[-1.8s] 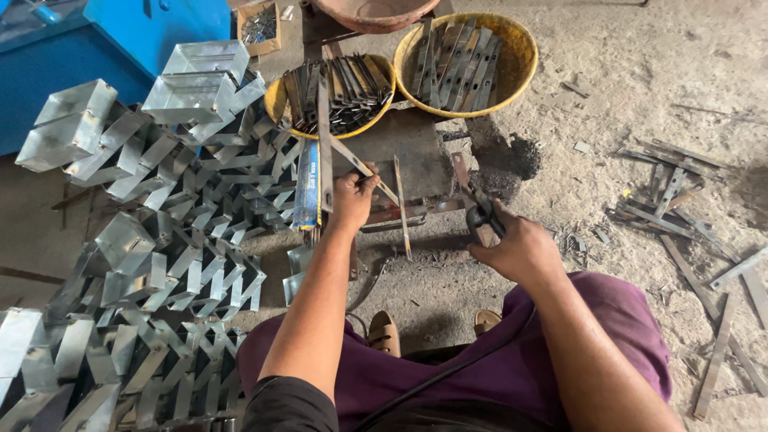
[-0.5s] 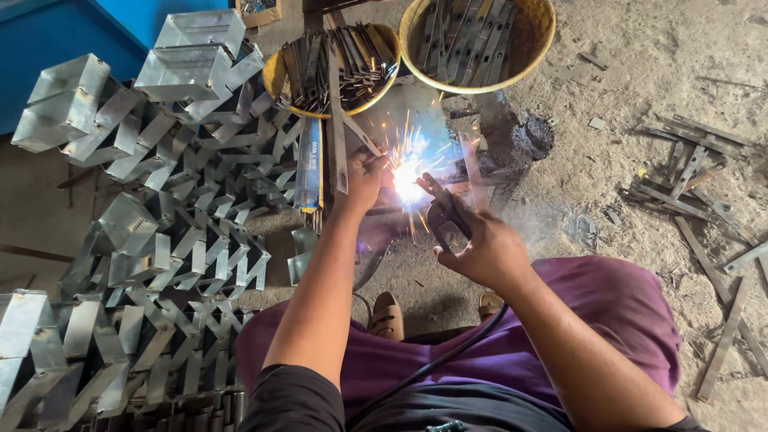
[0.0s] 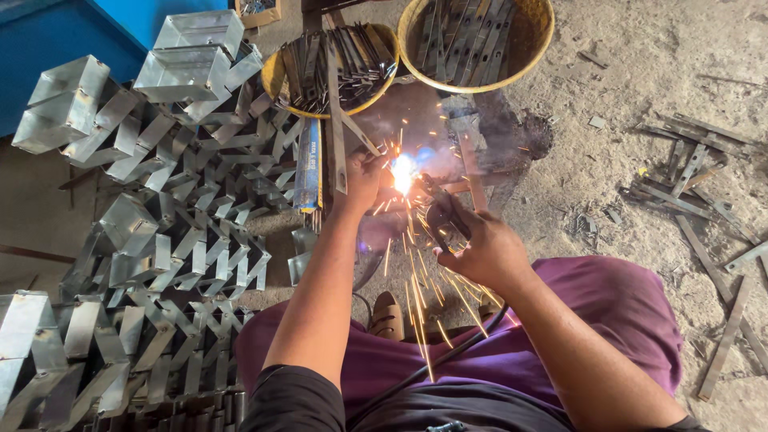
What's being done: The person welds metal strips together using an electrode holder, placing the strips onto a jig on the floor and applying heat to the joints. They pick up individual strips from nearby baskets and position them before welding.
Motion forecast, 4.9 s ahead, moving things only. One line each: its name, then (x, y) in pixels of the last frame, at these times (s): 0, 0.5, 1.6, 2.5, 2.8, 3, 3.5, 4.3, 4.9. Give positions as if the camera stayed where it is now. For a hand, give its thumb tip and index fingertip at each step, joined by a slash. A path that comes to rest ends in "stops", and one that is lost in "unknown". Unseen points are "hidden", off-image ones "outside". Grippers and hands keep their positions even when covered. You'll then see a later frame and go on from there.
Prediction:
electrode holder: (446, 212) (443, 216) (523, 176) (452, 213) (457, 211) (456, 211) (455, 211) (456, 212) (548, 193)
H-shaped welded strip assembly: (364, 138) (364, 138) (382, 130) (354, 143) (353, 144) (349, 147) (349, 148) (351, 144) (341, 164)
left hand: (385, 158)/(387, 153) (386, 157)/(384, 151) (357, 158)/(363, 144) (386, 170)/(381, 167) (388, 176)/(381, 170) (387, 166)/(382, 166) (388, 167)/(384, 164) (388, 164)/(384, 164) (367, 166)/(367, 169)
right hand: (438, 255)/(457, 191) (437, 262)/(452, 194) (508, 194)/(532, 177) (440, 249)/(453, 201) (444, 243)/(462, 203) (445, 246)/(458, 207) (443, 246)/(460, 197) (445, 247)/(452, 197) (549, 181)/(546, 168)

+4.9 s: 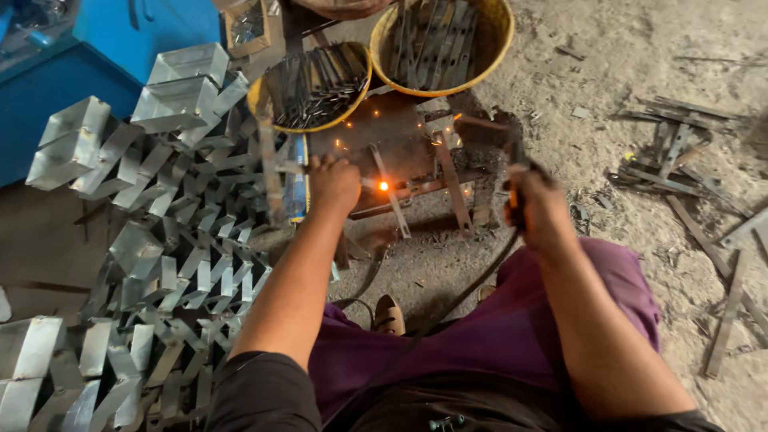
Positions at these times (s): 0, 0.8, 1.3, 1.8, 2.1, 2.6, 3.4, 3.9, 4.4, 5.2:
electrode holder: (518, 186) (670, 360) hidden hidden hidden hidden hidden hidden hidden hidden
H-shaped welded strip assembly: (330, 178) (674, 100) (668, 157) stops
left hand: (350, 176)/(351, 179) (625, 132)/(642, 111) (438, 242)/(434, 228) (442, 251)/(438, 237) (448, 250)/(446, 231) (441, 231)/(445, 219) (442, 225)/(443, 219) (438, 227)/(442, 215) (437, 232)/(430, 211) (423, 223)/(422, 208)
right hand: (517, 174)/(516, 162) (690, 343)/(658, 340) (767, 315)/outside (458, 192)/(474, 186) (363, 180)/(370, 167) (317, 120)/(328, 109) (287, 147)/(278, 131) (301, 147)/(298, 125) (324, 169)/(321, 162) (309, 141)/(304, 115)

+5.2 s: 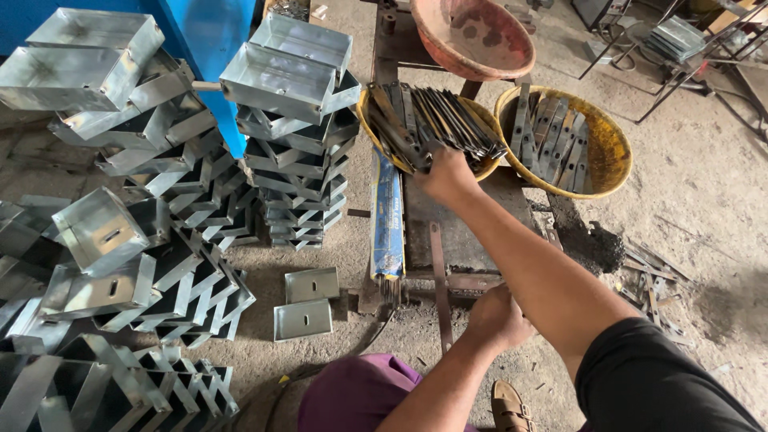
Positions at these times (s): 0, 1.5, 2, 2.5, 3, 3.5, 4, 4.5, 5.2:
flat metal strip with end holes: (402, 144) (389, 257) (388, 258) (391, 260) (391, 259) (391, 259) (389, 259) (388, 259) (378, 267)
flat metal strip with end holes: hidden (514, 288) (490, 293) (478, 292) (487, 286) (484, 286) (480, 287) (495, 287) (521, 277)
left hand: (542, 310)/(535, 292) (406, 290)/(389, 274) (403, 289)/(390, 270) (410, 293)/(396, 277) (409, 282)/(387, 256) (405, 284)/(387, 257) (403, 283)/(387, 256) (404, 285)/(383, 258) (381, 264)/(359, 251)
right hand: (413, 171)/(424, 145) (511, 338)/(506, 327) (487, 343)/(487, 330) (481, 340)/(479, 326) (487, 333)/(488, 322) (485, 334)/(485, 318) (484, 335)/(484, 318) (494, 331)/(497, 309) (520, 303)/(525, 288)

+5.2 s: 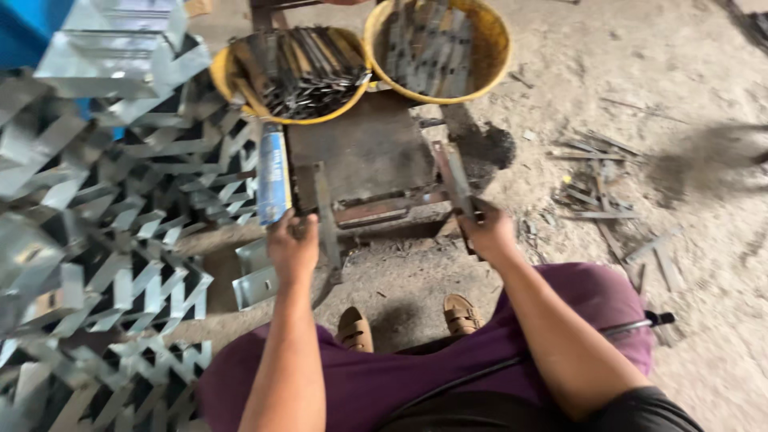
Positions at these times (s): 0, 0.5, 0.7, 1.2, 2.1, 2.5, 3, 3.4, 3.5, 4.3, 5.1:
flat metal strip with end holes: (460, 192) (449, 192) (448, 193) (449, 193) (456, 203) (462, 209) (455, 208) (456, 198) stops
flat metal strip with centre hole: hidden hidden hidden hidden hidden (425, 50) (412, 41) (432, 133) (437, 153) (391, 201) (393, 201)
left hand: (314, 216)/(292, 210) (311, 216)/(292, 209) (312, 216)/(294, 210) (311, 219)/(293, 213) (437, 133)/(421, 124) (429, 91)/(423, 95) (425, 77)/(426, 86) (441, 162)/(438, 163) (442, 177)/(437, 175) (394, 207)/(396, 192) (397, 210)/(396, 194)
right hand: (463, 218)/(470, 201) (453, 214)/(460, 194) (454, 214)/(458, 196) (456, 213)/(460, 196) (471, 203)/(480, 178) (482, 203)/(484, 183) (490, 200)/(490, 182) (491, 190)/(491, 174) (493, 185)/(491, 173) (485, 191)/(486, 179) (489, 191)/(489, 176)

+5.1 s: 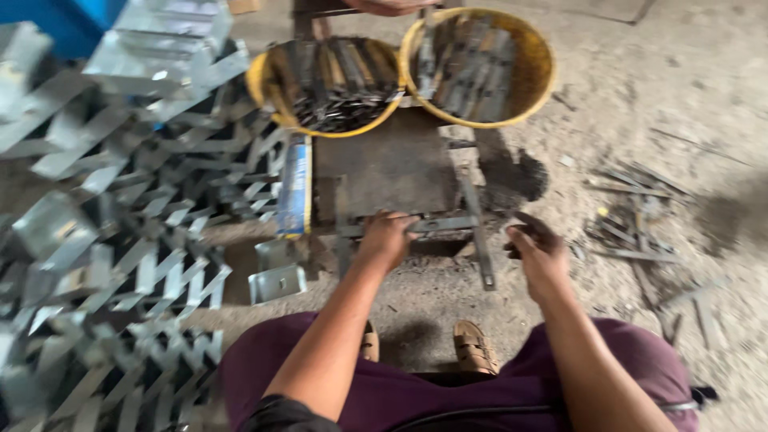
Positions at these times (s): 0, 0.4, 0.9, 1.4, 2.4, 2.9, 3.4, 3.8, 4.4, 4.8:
electrode holder: hidden hidden hidden hidden (597, 240) (529, 256) stops
left hand: (413, 235)/(415, 219) (371, 238)/(377, 208) (371, 239)/(377, 202) (418, 258)/(418, 216) stops
right hand: (511, 230)/(514, 213) (470, 228)/(472, 200) (468, 230)/(453, 200) (670, 290)/(708, 282) (583, 239)/(588, 230) (510, 276)/(537, 243) (512, 279)/(542, 243) stops

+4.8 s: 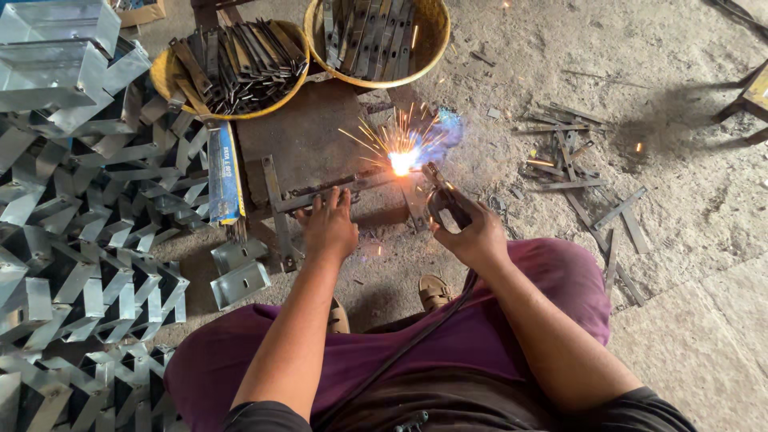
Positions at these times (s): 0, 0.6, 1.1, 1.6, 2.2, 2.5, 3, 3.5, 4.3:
electrode holder: (448, 202) (449, 206) (464, 176) (270, 264) (271, 258) (269, 261) (265, 262) (273, 262) (274, 262)
flat metal strip with centre hole: (336, 192) (336, 193) (337, 189) (355, 182) (366, 179) (361, 180) (360, 180) (366, 179) (360, 183)
left hand: (353, 227)/(344, 190) (353, 228)/(344, 189) (357, 226)/(343, 188) (368, 222)/(358, 190) (361, 226)/(355, 197) (362, 226)/(358, 199) (361, 224)/(357, 204) (358, 223)/(352, 211) (361, 227)/(363, 199)
right hand: (434, 229)/(453, 188) (432, 229)/(451, 189) (467, 192)/(464, 166) (295, 290)/(266, 262) (295, 285)/(275, 258) (276, 287)/(270, 264) (272, 288)/(276, 270) (280, 286)/(276, 265) (285, 288)/(279, 267)

